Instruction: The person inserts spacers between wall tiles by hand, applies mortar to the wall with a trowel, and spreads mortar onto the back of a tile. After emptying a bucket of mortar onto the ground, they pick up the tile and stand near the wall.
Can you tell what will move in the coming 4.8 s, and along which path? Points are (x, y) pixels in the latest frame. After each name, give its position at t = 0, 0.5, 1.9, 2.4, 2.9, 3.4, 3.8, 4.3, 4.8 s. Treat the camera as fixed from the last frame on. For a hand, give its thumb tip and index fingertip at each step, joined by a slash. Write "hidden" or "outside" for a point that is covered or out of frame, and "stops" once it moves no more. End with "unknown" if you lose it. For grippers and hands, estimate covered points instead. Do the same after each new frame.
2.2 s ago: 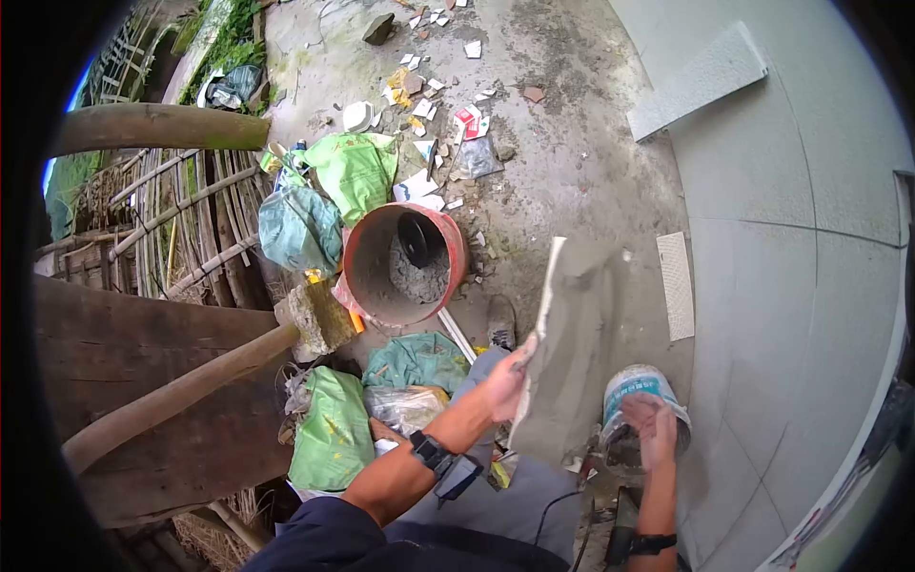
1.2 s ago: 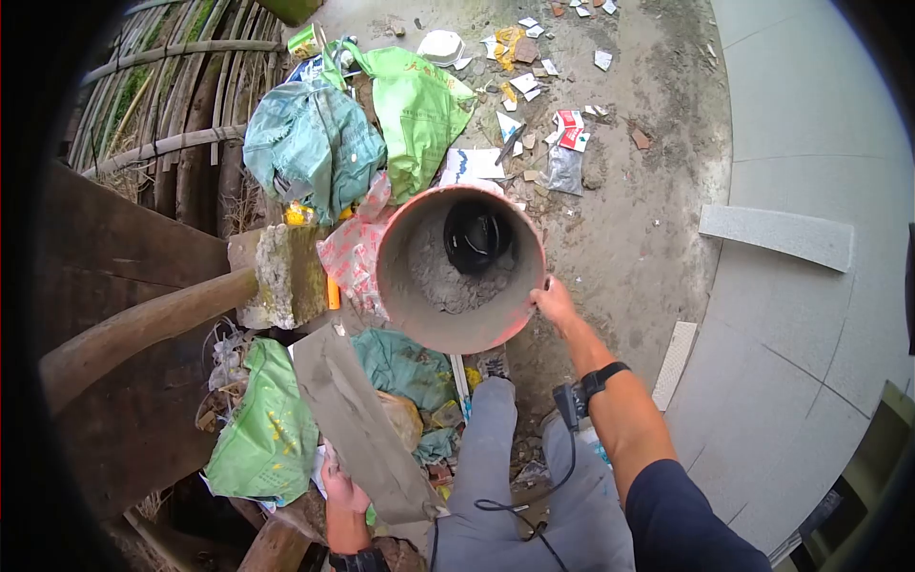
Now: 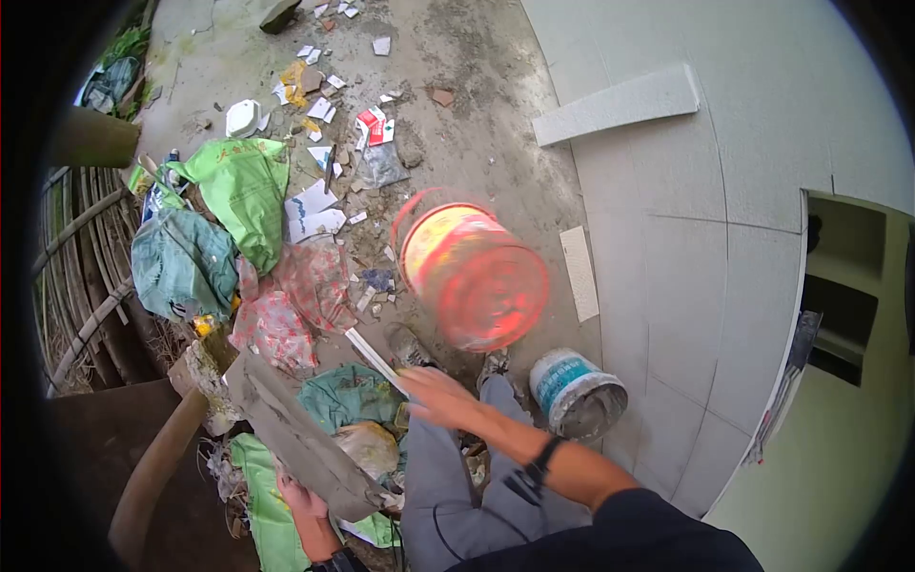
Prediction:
mortar-coated rectangular tile: (303, 436) (316, 435) (306, 436) (311, 420) (364, 395) (360, 402) (390, 399) (396, 386) (393, 396)
red bucket with yellow label: (472, 275) (323, 197) (321, 183) (482, 215) (526, 193) (511, 193) (512, 220) (516, 231) (557, 202)
small black pot: (503, 279) (534, 279) (534, 279) (534, 279) (534, 279) (534, 279) (534, 279) (534, 279) hidden
left hand: (276, 456)/(288, 434) (283, 459)/(301, 433) (287, 465)/(294, 441) (287, 444)/(299, 421) (331, 420)/(347, 395) (340, 430)/(352, 408) (363, 425)/(374, 400) (362, 415)/(380, 389) (365, 425)/(382, 400)
right hand: (412, 403)/(400, 374) (494, 371)/(493, 345) (368, 187)/(403, 157) (528, 260)/(529, 249) (581, 261)/(580, 263) (539, 143)/(553, 128) (551, 199)/(558, 178) (557, 236)/(558, 217) (603, 214)/(603, 198)

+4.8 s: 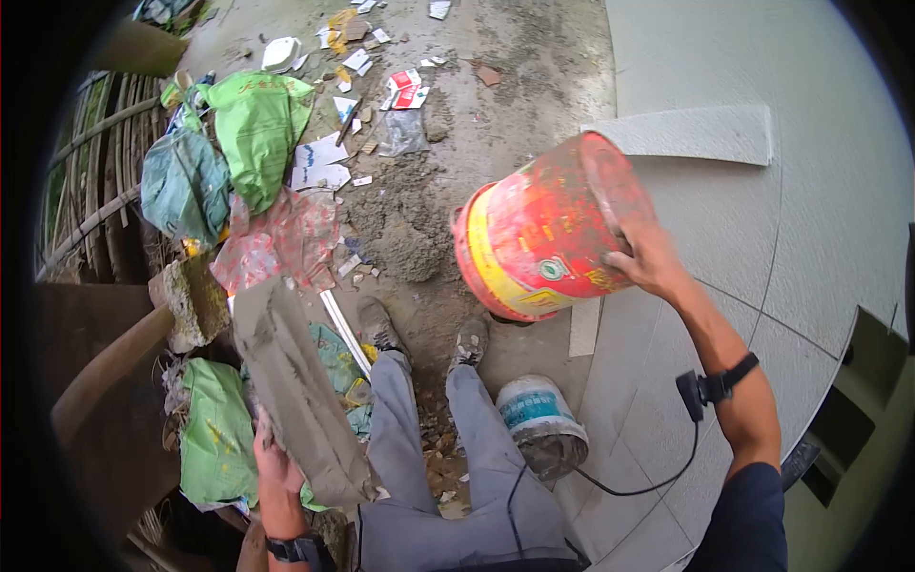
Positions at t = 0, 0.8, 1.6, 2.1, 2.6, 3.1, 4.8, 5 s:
mortar-coated rectangular tile: (297, 389) hidden (279, 363) (268, 369) (281, 567) hidden hidden hidden
red bucket with yellow label: (550, 229) (546, 299) (501, 323) (567, 381) stops
right hand: (609, 261)/(617, 239) (568, 356)/(567, 353) (481, 384)/(494, 376) (587, 466)/(590, 460) (559, 531)/(559, 527) unknown

